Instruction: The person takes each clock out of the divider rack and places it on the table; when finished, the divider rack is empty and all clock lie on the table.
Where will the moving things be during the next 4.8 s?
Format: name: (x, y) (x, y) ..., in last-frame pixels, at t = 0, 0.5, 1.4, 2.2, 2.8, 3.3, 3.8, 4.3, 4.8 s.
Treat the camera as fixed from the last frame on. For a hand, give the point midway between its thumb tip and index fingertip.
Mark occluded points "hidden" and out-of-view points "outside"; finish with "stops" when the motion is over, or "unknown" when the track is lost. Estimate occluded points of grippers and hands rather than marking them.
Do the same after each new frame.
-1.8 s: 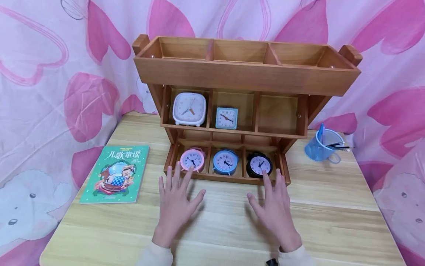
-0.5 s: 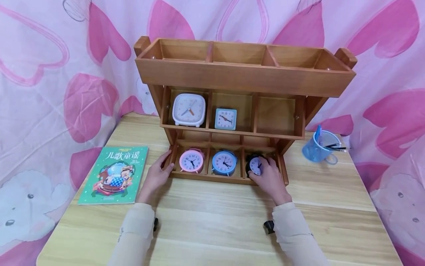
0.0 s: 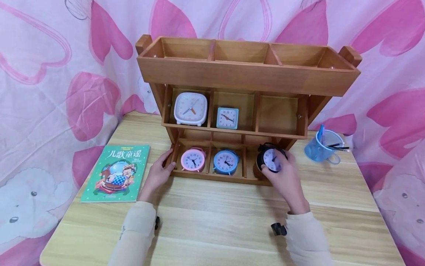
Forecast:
black round alarm clock: (271, 160) (309, 167) (304, 175) stops
blue round alarm clock: (226, 161) (226, 161) (226, 161) (226, 161) (225, 160) (225, 161) (239, 158) (301, 169) (343, 184)
right hand: (270, 160) (312, 166) (307, 173) (236, 162) (220, 162) (221, 162) (236, 160) (302, 168) (346, 180)

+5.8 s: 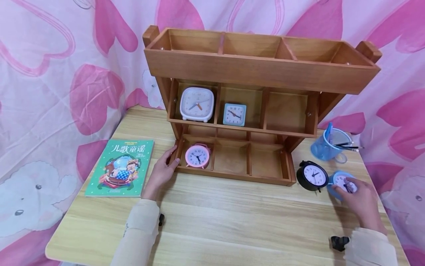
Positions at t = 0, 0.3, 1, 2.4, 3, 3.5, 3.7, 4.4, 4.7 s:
pink round alarm clock: (197, 155) (197, 155) (197, 155) (195, 155) (195, 155) (196, 155) (196, 155) (212, 148) (243, 162)
right hand: (346, 182) (342, 176) (206, 162) (192, 158) (195, 158) (196, 158) (196, 159) (214, 153) (246, 168)

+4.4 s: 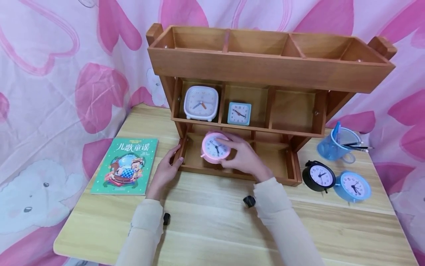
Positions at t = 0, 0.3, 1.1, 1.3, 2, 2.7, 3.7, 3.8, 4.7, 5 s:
pink round alarm clock: (216, 147) (248, 161) (324, 207) (325, 210) (321, 210) hidden hidden (319, 211) stops
small teal square clock: (239, 114) (239, 114) (239, 114) (239, 114) (239, 114) (239, 114) (239, 113) (239, 113) (245, 113) (264, 112)
right hand: (218, 152) (251, 167) (328, 214) (329, 215) (329, 205) (272, 126) (248, 110) (248, 110) (255, 105) (279, 103)

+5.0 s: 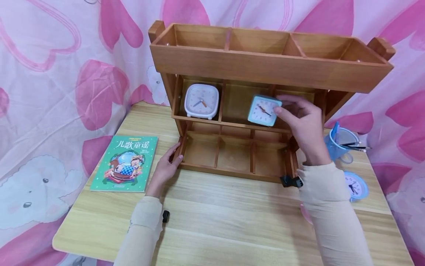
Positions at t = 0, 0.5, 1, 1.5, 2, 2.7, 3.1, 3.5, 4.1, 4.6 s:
small teal square clock: (264, 111) (313, 146) (355, 191) (355, 215) (352, 214) (352, 213) stops
right hand: (279, 102) (331, 142) (371, 188) (370, 210) (364, 205) (367, 207) (374, 199) (327, 148) (229, 99) (211, 90)

